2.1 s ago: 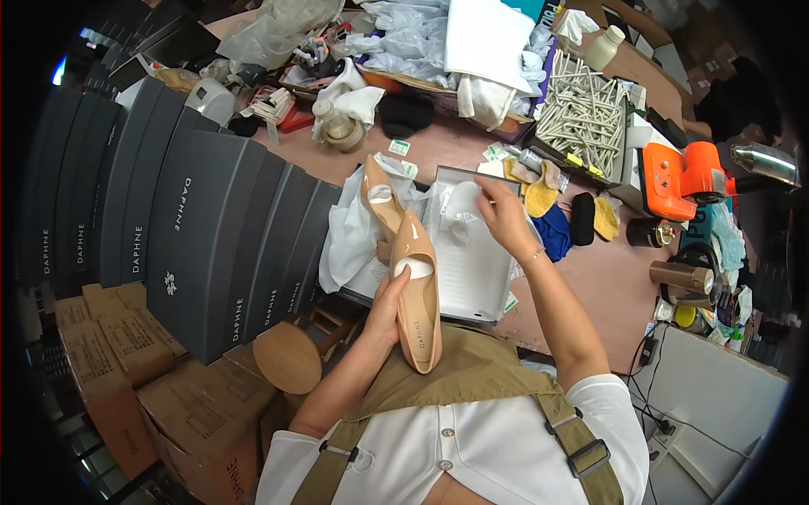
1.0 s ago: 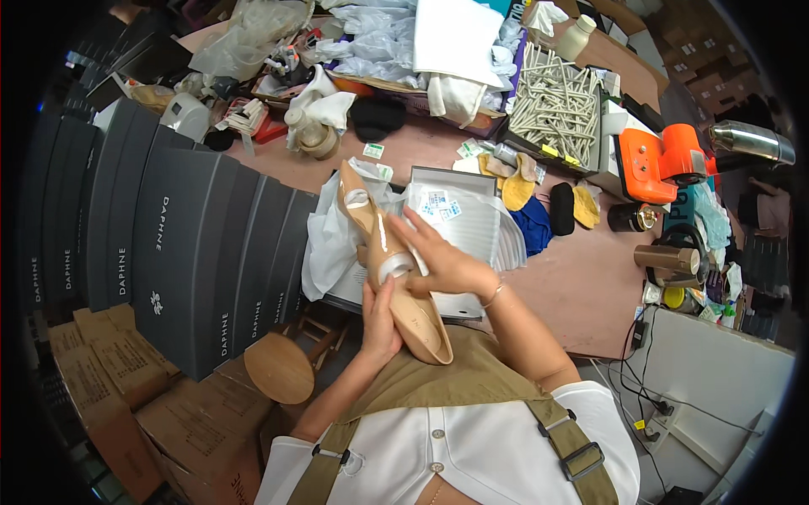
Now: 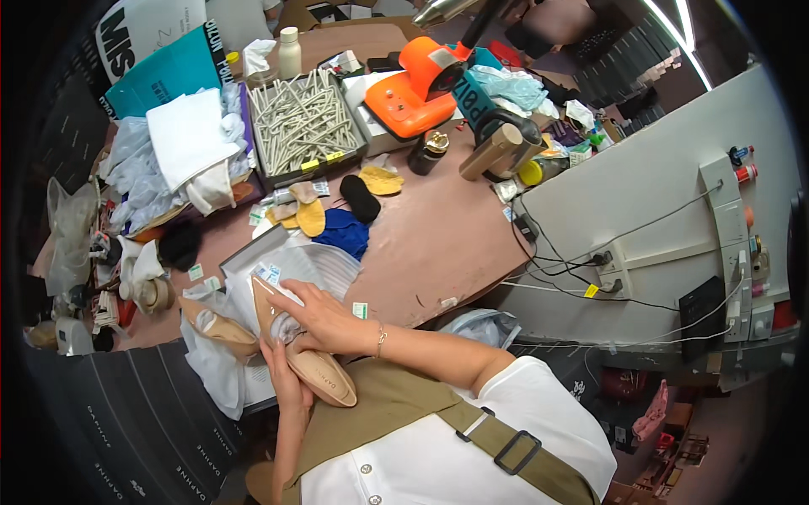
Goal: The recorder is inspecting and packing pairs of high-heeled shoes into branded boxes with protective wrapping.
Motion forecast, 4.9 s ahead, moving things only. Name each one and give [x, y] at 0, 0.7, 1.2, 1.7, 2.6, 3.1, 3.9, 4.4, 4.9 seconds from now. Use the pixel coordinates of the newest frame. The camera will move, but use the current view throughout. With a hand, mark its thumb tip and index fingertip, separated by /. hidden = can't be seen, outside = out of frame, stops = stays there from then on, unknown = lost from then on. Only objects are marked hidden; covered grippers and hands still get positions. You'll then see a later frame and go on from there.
beige high-heeled shoe: [301, 345] [292, 317] [282, 318] [301, 310] [353, 301] [398, 273] [388, 278] stops
beige high-heeled shoe: [221, 328] [231, 321] [198, 313] [277, 330] [315, 335] [306, 353] [303, 334] [348, 323] [408, 357]
white fabric shoe bag: [217, 364] [217, 364] [217, 364] [217, 364] [217, 364] [217, 364] [217, 364] [216, 341] [226, 322]
crumpled white paper wad: [286, 328] [286, 302] [266, 289] hidden hidden hidden hidden hidden hidden
left hand: [276, 340]/[268, 326] [224, 354]/[217, 327] [191, 338]/[178, 324] [240, 316]/[255, 297] [284, 323]/[297, 305] [306, 375]/[293, 364] [313, 369]/[296, 345] [194, 288]/[196, 288] [283, 327]/[274, 327]
right hand: [296, 330]/[274, 291] [300, 301]/[285, 286] [300, 326]/[289, 309] [303, 287]/[287, 277] [359, 286]/[331, 278] [389, 260]/[392, 239] [345, 386]/[319, 352] [380, 375]/[366, 333] [454, 416]/[419, 368]

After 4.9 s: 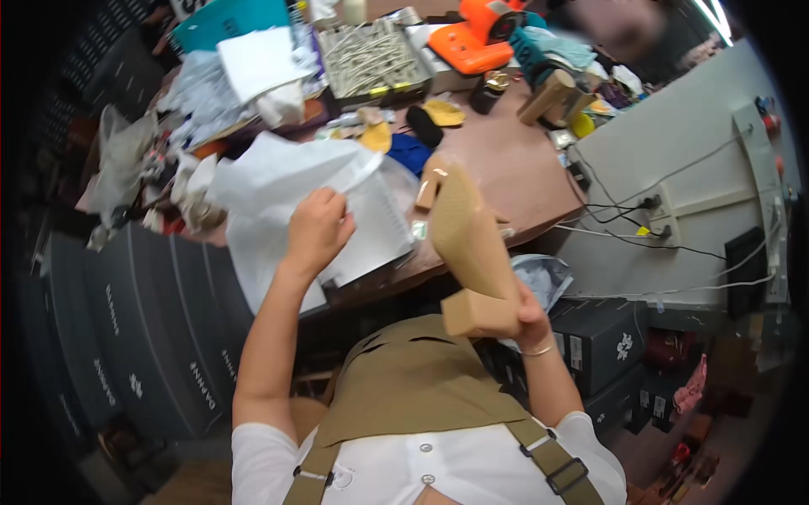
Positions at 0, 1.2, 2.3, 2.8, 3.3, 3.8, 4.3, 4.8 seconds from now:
beige high-heeled shoe: [434, 183] [434, 183] [460, 207] [393, 168] [418, 193] [446, 217] [477, 292] [440, 249]
beige high-heeled shoe: [474, 252] [443, 286] [557, 197] [465, 170] stops
white fabric shoe bag: [288, 208] [441, 281] [556, 194] [466, 168] stops
white fabric shoe bag: hidden [264, 260] [264, 260] [264, 260] [255, 244] [220, 196] [423, 210] [416, 208]
left hand: [348, 216]/[339, 214] [451, 360]/[478, 347] [451, 195]/[453, 195] [391, 194]/[388, 173] [280, 210]/[270, 203] [222, 205]/[219, 217] [389, 250]/[394, 217] [424, 302]/[447, 267]
right hand: [519, 314]/[483, 270] [481, 308]/[454, 285] [542, 224]/[554, 203] [440, 225]/[433, 213] [455, 259]/[414, 247] [491, 263]/[434, 242] [535, 315]/[491, 281] [483, 271]/[461, 250]

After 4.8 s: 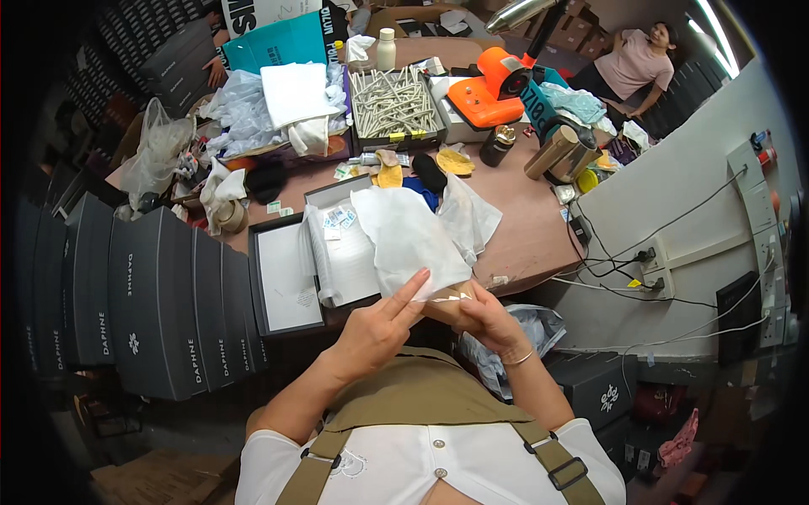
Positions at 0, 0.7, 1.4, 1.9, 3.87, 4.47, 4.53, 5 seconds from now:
beige high-heeled shoe: [427, 280] [426, 229] [337, 192] [394, 203] hidden hidden hidden hidden
beige high-heeled shoe: [468, 218] [468, 218] [468, 218] hidden [385, 216] [358, 238] [359, 237] [340, 253]
white fabric shoe bag: [469, 217] [469, 217] [469, 217] [469, 217] [384, 213] [357, 236] [358, 235] [343, 253]
white fabric shoe bag: [408, 240] [432, 230] [337, 191] [403, 211] hidden hidden hidden hidden
white ribbed foam sheet: [344, 250] [344, 250] [352, 255] [357, 258] [385, 240] [385, 240] [385, 240] [399, 253]
left hand: [404, 322]/[427, 292] [422, 313]/[448, 292] [356, 214]/[358, 210] [313, 265]/[294, 259] [377, 238]/[395, 235] [351, 224]/[339, 219] [360, 229]/[346, 226] [353, 247]/[347, 242]
right hand: [462, 302]/[448, 283] [443, 262]/[433, 243] [412, 266]/[405, 237] [405, 233]/[399, 223] [394, 258]/[379, 259] [371, 264]/[366, 234] [377, 261]/[374, 232] [404, 222]/[398, 229]

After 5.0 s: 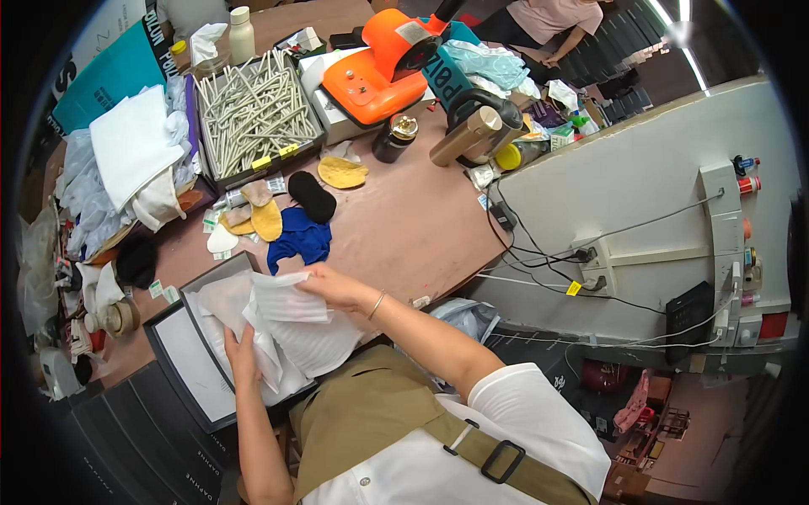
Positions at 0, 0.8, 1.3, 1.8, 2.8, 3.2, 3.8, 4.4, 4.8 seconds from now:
gray shoebox base: [250, 328] [250, 328] [250, 328] [250, 328] [442, 251] stops
gray DAPHNE shoebox lid: [190, 366] [190, 366] [198, 371] [253, 326] [456, 242] stops
white ribbed foam sheet: [301, 322] [239, 343] [247, 335] [210, 347] hidden hidden hidden hidden hidden
gray DAPHNE shoebox lid: [126, 448] [126, 448] [126, 448] [126, 448] [126, 448] [117, 458] [213, 386] [255, 321] [202, 355]
gray shoebox base: [152, 462] [152, 462] [152, 462] [152, 462] [148, 470] [147, 474] [224, 415] [273, 318] [273, 318]
left hand: [250, 316]/[242, 305] [241, 374]/[235, 368] [257, 386]/[242, 369] [254, 398]/[247, 373] [360, 372]/[344, 343] unknown
right hand: [295, 284]/[291, 290] [246, 329]/[231, 295] [263, 366]/[241, 341] [306, 306]/[302, 296] [475, 245]/[484, 221] [241, 426]/[203, 389] [271, 425]/[244, 376] [280, 338]/[289, 331] [292, 341]/[285, 313]

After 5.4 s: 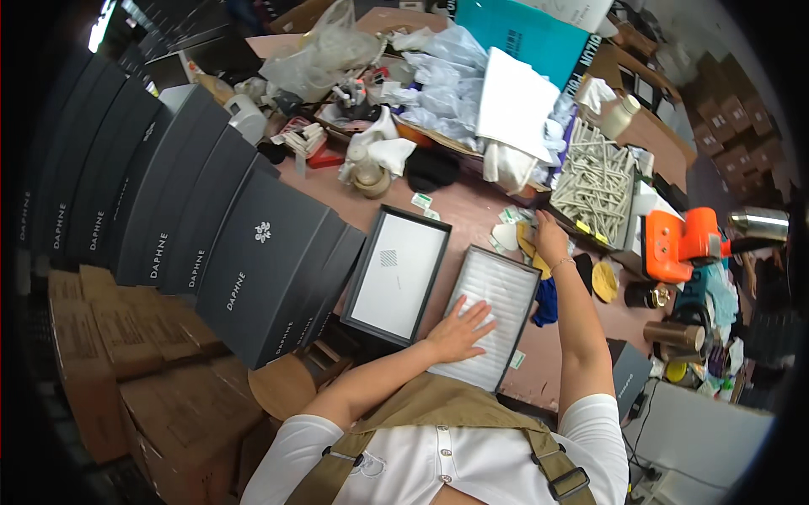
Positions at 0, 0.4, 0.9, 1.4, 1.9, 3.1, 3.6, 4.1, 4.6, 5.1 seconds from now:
white ribbed foam sheet: [483, 318] [483, 318] [483, 318] [483, 318] [483, 318] [517, 313] [547, 317] [521, 333] [512, 329] [452, 309]
beige high-heeled shoe: hidden hidden hidden hidden hidden [494, 299] [488, 298] [573, 344] [573, 352] [573, 352]
white fabric shoe bag: hidden hidden hidden hidden hidden [494, 299] [486, 304] [571, 347] [572, 354] [572, 354]
small silver tube: [523, 217] [527, 217] [360, 87] hidden hidden hidden hidden hidden hidden hidden
left hand: [483, 351]/[494, 321] [487, 354]/[498, 325] [493, 354]/[500, 329] [485, 340]/[487, 325] outside [465, 370]/[471, 359] [456, 372]/[475, 350] [448, 353]/[461, 344] [434, 317]/[428, 286] [373, 261]/[379, 266]
right hand: [539, 225]/[538, 213] [538, 236]/[543, 229] [370, 90]/[372, 79] [474, 235]/[476, 226] [524, 361]/[526, 353] [538, 347]/[538, 340] [490, 299]/[503, 280] [573, 351]/[589, 328] [405, 323]/[409, 300] [468, 336]/[490, 316]

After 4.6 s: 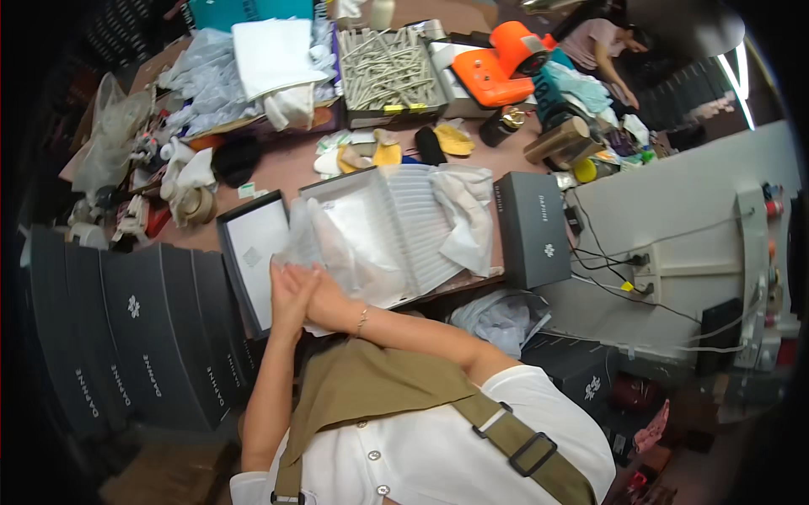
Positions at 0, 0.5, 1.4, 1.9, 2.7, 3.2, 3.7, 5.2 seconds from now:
white ribbed foam sheet: [386, 234] [325, 256] [373, 226] [357, 234] [360, 226] stops
beige high-heeled shoe: [465, 217] [465, 217] [465, 217] [465, 217] [465, 217] [465, 217] [465, 217] [380, 286]
white fabric shoe bag: [465, 220] [465, 220] [465, 220] [465, 220] [465, 220] [465, 220] [465, 220] [354, 316]
beige high-heeled shoe: [348, 259] [348, 259] [348, 259] [348, 259] [319, 242] [378, 290] [319, 266] [351, 225]
white fabric shoe bag: [351, 259] [351, 259] [351, 259] [351, 259] [310, 241] [250, 256] [261, 280] [261, 280]
paper shoe support stick: hidden hidden hidden hidden hidden [390, 267] [345, 287] [405, 247]
left hand: [309, 273]/[291, 253] [237, 269]/[245, 270] [307, 255]/[310, 237] [319, 266]/[294, 250] [235, 258]/[254, 239] [153, 279]/[171, 260] [301, 261]/[315, 247] [342, 358]/[327, 299]
right hand: [296, 299]/[285, 276] [360, 270]/[364, 239] [406, 259]/[406, 235] [369, 260]/[384, 220] [375, 302]/[361, 278] [415, 278]/[396, 263] [360, 319]/[356, 287] [399, 285]/[386, 263]

